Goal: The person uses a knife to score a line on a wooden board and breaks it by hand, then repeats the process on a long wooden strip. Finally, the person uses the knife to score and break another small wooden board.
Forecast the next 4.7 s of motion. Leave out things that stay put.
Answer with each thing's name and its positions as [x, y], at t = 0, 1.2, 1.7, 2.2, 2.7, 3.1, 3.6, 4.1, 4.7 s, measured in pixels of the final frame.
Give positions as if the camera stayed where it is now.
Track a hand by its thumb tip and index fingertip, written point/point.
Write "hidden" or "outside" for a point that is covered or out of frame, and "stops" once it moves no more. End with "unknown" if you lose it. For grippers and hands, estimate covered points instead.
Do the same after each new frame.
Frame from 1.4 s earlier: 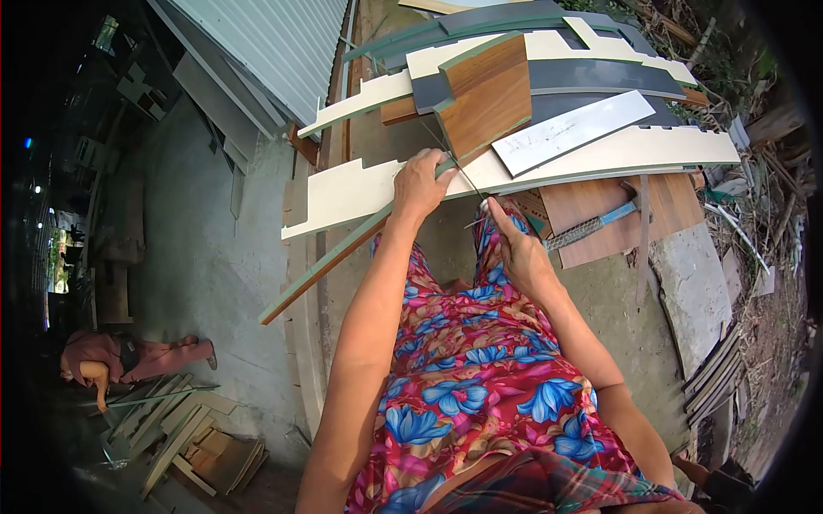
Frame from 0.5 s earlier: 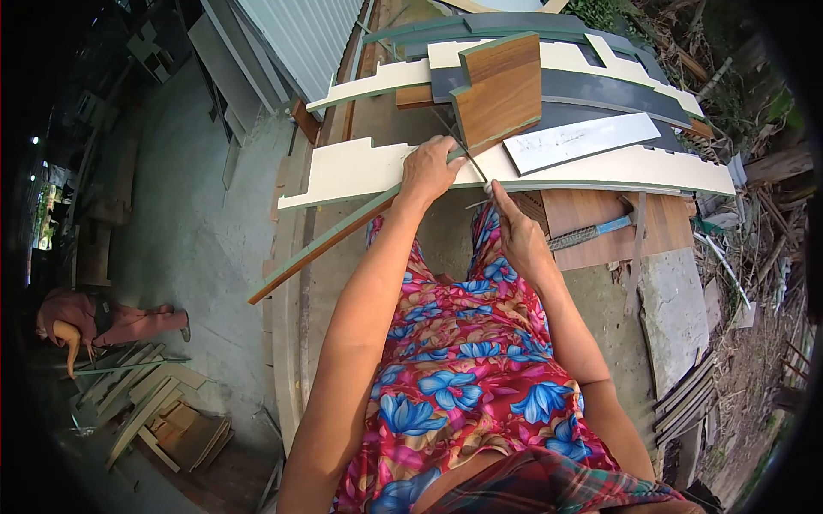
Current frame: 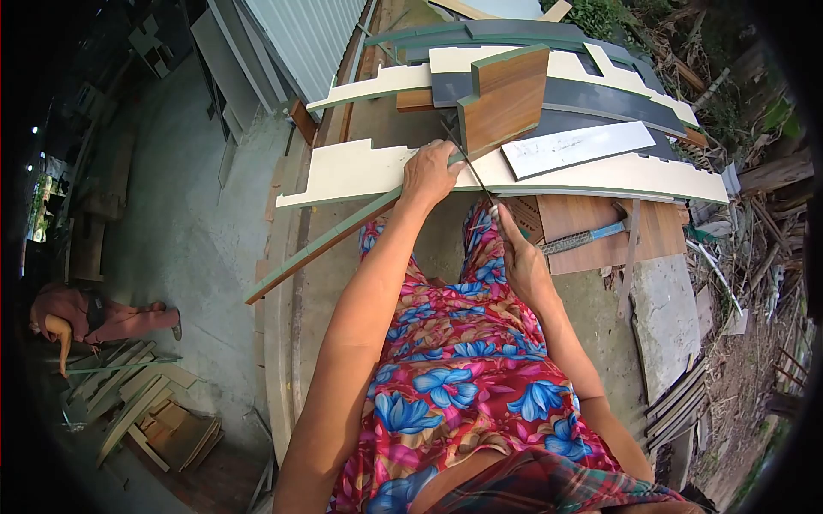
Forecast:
brown wooden board with long narrow strip: [499, 105] [504, 113] [545, 118] [654, 143] [570, 122] [506, 111] [396, 126] [398, 148] [409, 145]
long knife with white wrapped handle: [477, 177] [577, 35] [703, 113] [749, 270] [661, 187] [574, 148] [548, 131] [501, 156] [488, 167]
left hand: [461, 166]/[452, 154] [459, 172]/[450, 157] [462, 128]/[461, 111] [594, 214]/[625, 143] [562, 182]/[554, 136] [500, 166]/[489, 147] [388, 160]/[382, 148] [379, 171]/[377, 152] [369, 124]/[333, 86]
right hand: [510, 246]/[504, 206] [550, 86]/[552, 78] [627, 146]/[619, 145] [687, 203]/[685, 196] [565, 172]/[583, 151] [500, 173]/[514, 143] [520, 198]/[520, 182] [506, 228]/[511, 212] [515, 226]/[516, 197]

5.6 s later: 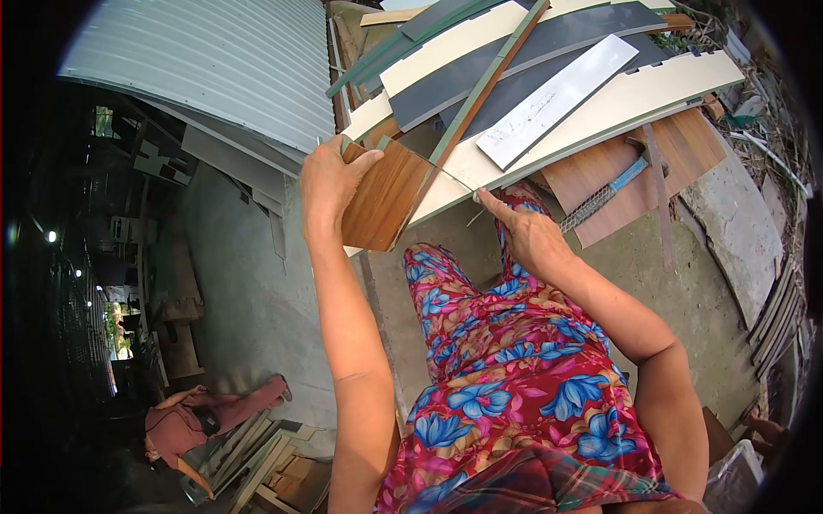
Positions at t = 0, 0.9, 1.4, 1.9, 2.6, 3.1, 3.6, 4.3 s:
brown wooden board with long narrow strip: [388, 193] [397, 206] [353, 226] [347, 252] [358, 213] [334, 224] [358, 218] [354, 217]
long knife with white wrapped handle: [453, 177] [448, 178] [403, 199] [389, 217] [411, 184] [418, 187] [412, 183] [405, 179]
left hand: [381, 155]/[358, 154] [380, 168]/[359, 157] [344, 201]/[326, 190] [332, 229]/[313, 221] [335, 198]/[309, 171] [396, 158]/[381, 137] [378, 171]/[377, 148] [350, 178]/[379, 173]
right hand: [511, 226]/[485, 192] [492, 215]/[471, 185] [444, 231]/[421, 201] [430, 239]/[408, 213] [447, 208]/[428, 182] [452, 213]/[430, 184] [457, 216]/[430, 184] [450, 212]/[417, 180]

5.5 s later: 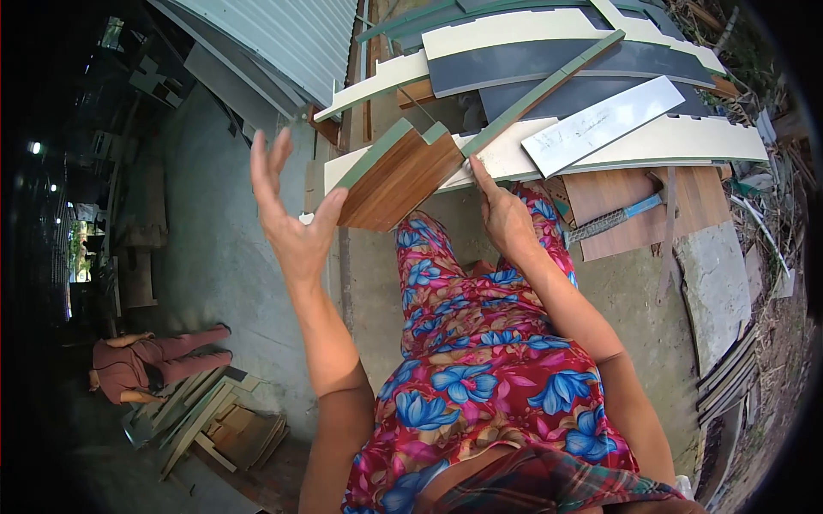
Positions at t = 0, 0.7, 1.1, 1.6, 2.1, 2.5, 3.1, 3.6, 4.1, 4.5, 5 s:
brown wooden board with long narrow strip: [401, 177] [397, 172] [394, 163] [396, 140] [445, 139] [449, 147] [443, 153] [444, 154] [440, 156] [387, 140] [398, 136]
long knife with white wrapped handle: [459, 150] [460, 150] [457, 145] [468, 135] [470, 138] [470, 142] [470, 141] [471, 141] [470, 141] [474, 143] [476, 148]
left hand: [351, 184]/[261, 134] [402, 205]/[379, 185] [403, 195]/[381, 178] [406, 175]/[389, 163] [436, 124]/[422, 73] [439, 125]/[431, 104] [446, 138]/[433, 110] [447, 138]/[436, 109] [446, 135]/[436, 107] [448, 115]/[444, 103] [457, 124]/[450, 101]
right hand: [489, 205]/[477, 157] [488, 196]/[478, 155] [481, 190]/[475, 150] [489, 172]/[481, 137] [489, 176]/[483, 138] [489, 177]/[483, 140] [499, 191]/[479, 143] [495, 182]/[479, 142] stops

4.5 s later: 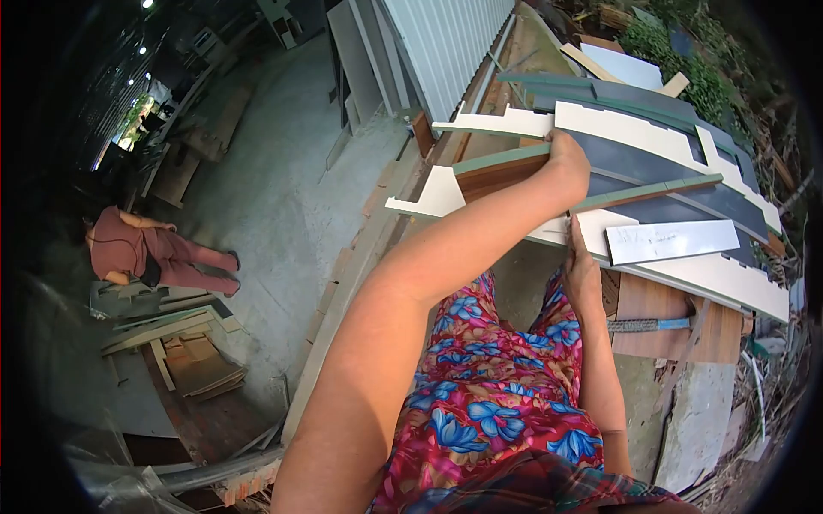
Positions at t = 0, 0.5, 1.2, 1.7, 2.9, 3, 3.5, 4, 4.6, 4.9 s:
brown wooden board with long narrow strip: [505, 177] [514, 178] [514, 178] [515, 178] [534, 203] [541, 206] [531, 205] [530, 202] [532, 209] [530, 214]
left hand: [564, 182]/[563, 171] [567, 193]/[568, 171] [567, 195]/[566, 174] [567, 196]/[567, 174] [587, 195]/[585, 153] [587, 194]/[580, 149] [565, 187]/[565, 168] [562, 183]/[567, 166] [565, 188]/[567, 169] [573, 184]/[576, 148]

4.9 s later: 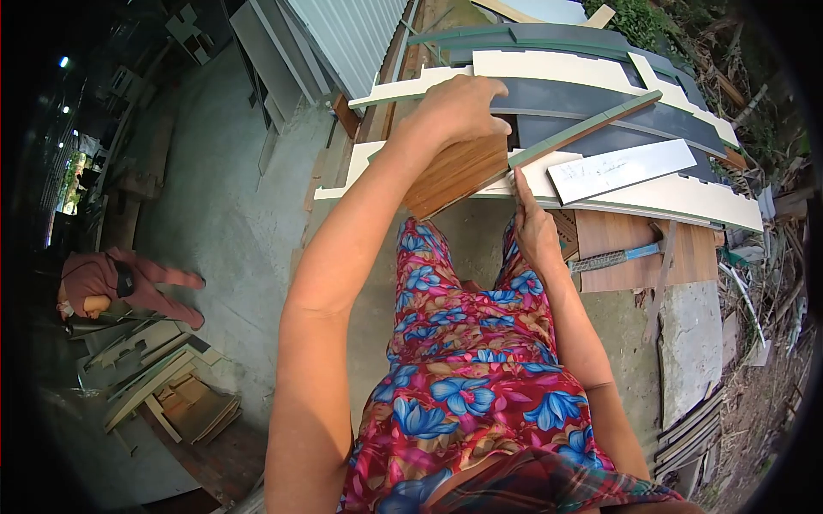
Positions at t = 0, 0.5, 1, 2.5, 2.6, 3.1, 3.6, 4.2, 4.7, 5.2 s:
brown wooden board with long narrow strip: [460, 170] [447, 165] [446, 147] [452, 143] [453, 145] [459, 151] [453, 145] stops
left hand: [500, 129]/[496, 91] [411, 205]/[365, 154] [446, 179]/[433, 159] [444, 185]/[434, 157] [446, 186]/[435, 157] [447, 189]/[438, 164] [444, 190]/[436, 160] stops
right hand: [522, 212]/[522, 167] [521, 213]/[522, 169] [520, 201]/[521, 161] [521, 195]/[520, 155] [521, 196]/[520, 156] [522, 197]/[522, 158] [536, 248]/[538, 202] [530, 224]/[529, 183] [525, 195]/[518, 157] [532, 214]/[527, 178]

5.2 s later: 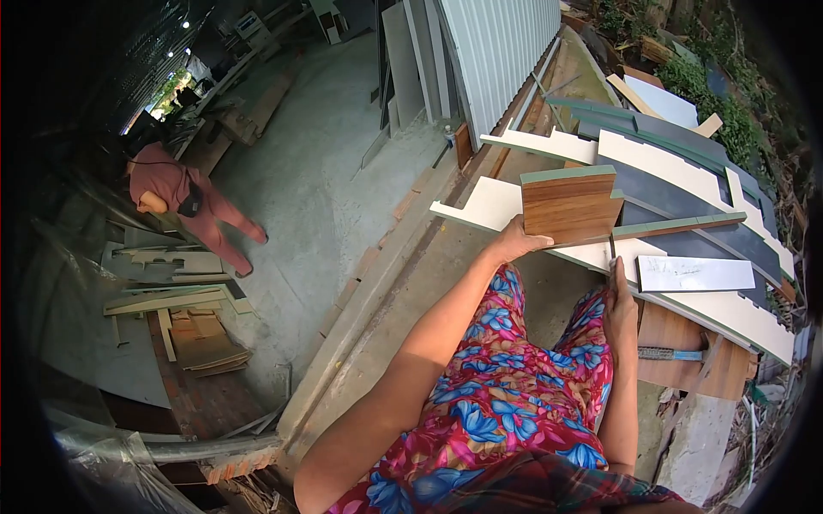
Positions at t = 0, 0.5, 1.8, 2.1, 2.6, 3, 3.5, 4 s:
long knife with white wrapped handle: [612, 248] [614, 258] [613, 258] [612, 245] [614, 257] [616, 253] [615, 262] [616, 265]
right hand: [615, 292]/[621, 259] [616, 312]/[624, 276] [615, 307]/[621, 270] [618, 274]/[620, 246] [613, 306]/[624, 269] [615, 305]/[626, 269] [611, 299]/[623, 264] [609, 300]/[623, 266]

